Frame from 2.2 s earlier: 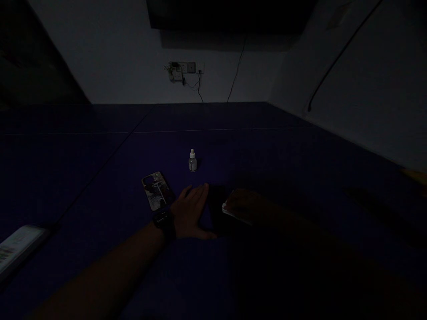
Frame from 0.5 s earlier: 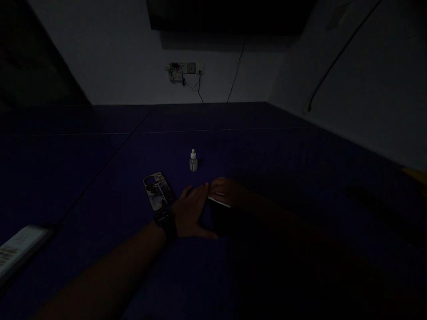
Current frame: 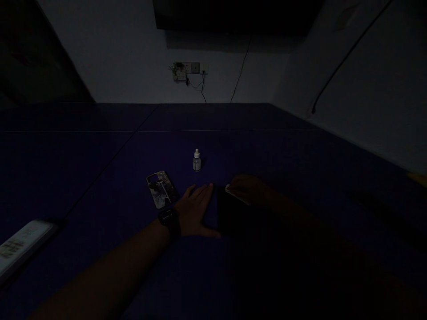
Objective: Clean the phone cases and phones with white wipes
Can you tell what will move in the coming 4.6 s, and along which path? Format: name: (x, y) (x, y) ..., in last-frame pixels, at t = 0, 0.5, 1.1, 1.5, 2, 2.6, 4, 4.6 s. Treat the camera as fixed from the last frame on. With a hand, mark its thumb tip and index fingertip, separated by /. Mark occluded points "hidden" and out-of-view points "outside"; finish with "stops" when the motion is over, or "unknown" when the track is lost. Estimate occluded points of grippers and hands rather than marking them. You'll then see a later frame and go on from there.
black smartphone: (230, 214) (230, 214) (238, 210) (234, 204) (240, 215) (245, 229) (244, 229) (241, 229)
white wipe: (235, 195) (243, 196) (253, 198) (253, 198) (256, 197) (237, 193) (241, 213) (238, 196)
left hand: (222, 237)/(216, 185) (224, 240)/(216, 188) (250, 232)/(227, 183) (244, 218)/(219, 185) (241, 211)/(235, 207) (247, 231)/(241, 216) (242, 224)/(241, 212) (230, 204)/(240, 217)
right hand: (229, 191)/(226, 192) (236, 192)/(233, 194) (245, 186)/(243, 190) (246, 186)/(242, 188) (251, 183)/(246, 186) (239, 189)/(230, 188) (252, 221)/(236, 217) (247, 202)/(231, 196)

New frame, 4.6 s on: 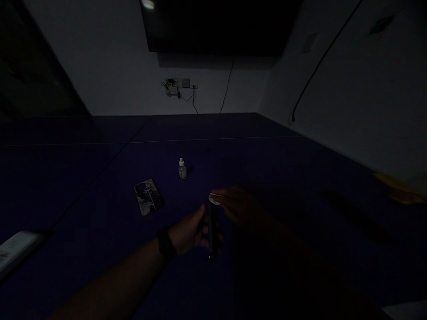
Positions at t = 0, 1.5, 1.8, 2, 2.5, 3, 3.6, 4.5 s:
white wipe: (215, 200) (210, 215) (213, 245) (214, 252) (216, 258) (214, 256) (216, 206) (221, 210)
right hand: (223, 205)/(208, 200) (219, 220)/(207, 218) (224, 249)/(210, 249) (224, 251)/(211, 253) (227, 261)/(213, 263) (223, 260)/(211, 261) (214, 202)/(202, 198) (215, 198)/(209, 203)

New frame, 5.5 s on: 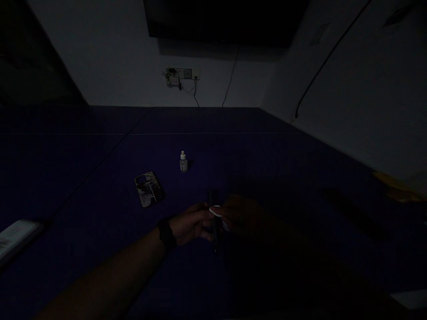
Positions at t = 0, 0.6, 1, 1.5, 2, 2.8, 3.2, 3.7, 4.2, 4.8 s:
black smartphone: (215, 226) (217, 227) (216, 224) (214, 224) (214, 233) (215, 225) (215, 226) (216, 235) (216, 232) (217, 217)
white wipe: (218, 214) (216, 217) (215, 240) (213, 236) (213, 230) (213, 247) (214, 235) (216, 209) (215, 208) (229, 222)
left hand: (217, 214)/(221, 211) (211, 202)/(221, 214) (214, 203)/(222, 215) (214, 204)/(222, 212) (215, 205)/(221, 213) (213, 205)/(219, 211) (212, 203)/(221, 212) (213, 204)/(222, 211) (211, 200)/(222, 212) (206, 195)/(221, 212)
right hand: (223, 220)/(211, 212) (224, 225)/(212, 220) (223, 245)/(210, 241) (223, 245)/(209, 240) (221, 241)/(208, 235) (221, 249)/(208, 243) (222, 241)/(209, 235) (223, 216)/(208, 208) (223, 215)/(208, 206) (219, 240)/(214, 213)

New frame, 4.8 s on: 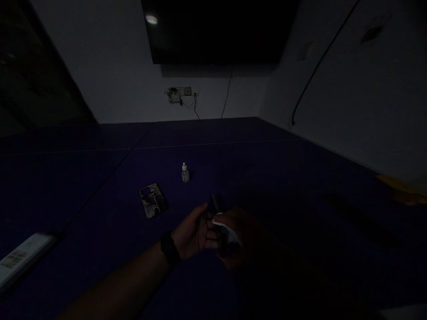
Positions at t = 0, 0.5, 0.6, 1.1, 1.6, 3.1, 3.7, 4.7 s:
white wipe: (228, 230) (231, 218) (231, 217) (227, 209) (230, 216) stops
left hand: (207, 204)/(222, 221) (224, 248)/(219, 207) (224, 248)/(219, 209) (225, 251)/(221, 212) (227, 252)/(222, 212) (227, 255)/(223, 213) stops
right hand: (220, 248)/(214, 221) (217, 243)/(213, 201) (217, 244)/(213, 201) (231, 209)/(216, 202) (225, 201)/(214, 202) (225, 203)/(216, 207) (227, 206)/(214, 205) (228, 210)/(214, 205)

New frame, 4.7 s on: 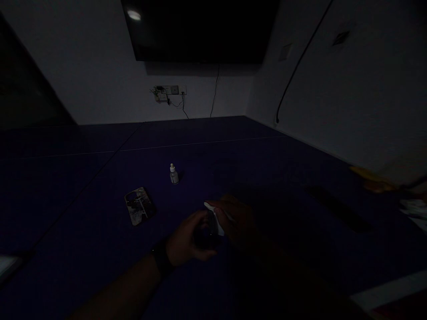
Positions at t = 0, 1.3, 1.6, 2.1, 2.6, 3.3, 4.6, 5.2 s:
white wipe: (216, 219) (212, 220) (216, 219) (214, 233) (217, 225) (215, 236) stops
right hand: (217, 212)/(202, 207) (216, 215)/(201, 209) (214, 205)/(206, 212) (220, 233)/(206, 226) (220, 219)/(206, 212) (220, 232)/(205, 226) stops

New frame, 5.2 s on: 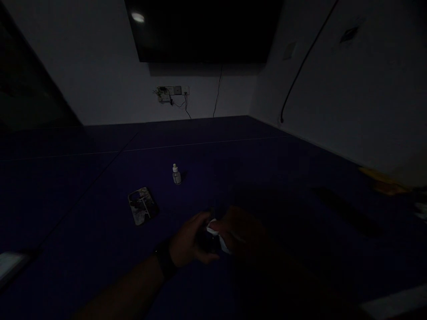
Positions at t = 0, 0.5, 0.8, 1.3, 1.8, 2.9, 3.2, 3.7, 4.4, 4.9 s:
white wipe: (219, 236) (219, 228) (218, 241) (220, 227) (216, 243) (225, 235) (225, 218) (220, 210) (223, 210) (222, 228)
left hand: (221, 264)/(216, 217) (221, 265)/(218, 215) (221, 265)/(217, 220) (221, 263)/(218, 216) (221, 262)/(218, 218) (223, 270)/(217, 224) (222, 246)/(220, 238) (227, 256)/(224, 234) (227, 257)/(225, 235) (226, 250)/(227, 230)
right hand: (222, 231)/(211, 229) (221, 216)/(210, 214) (223, 237)/(213, 238) (221, 216)/(209, 214) (222, 239)/(211, 238) (226, 224)/(214, 223) (226, 206)/(215, 203) (220, 200)/(210, 197) (217, 197)/(213, 198) (214, 232)/(206, 231)

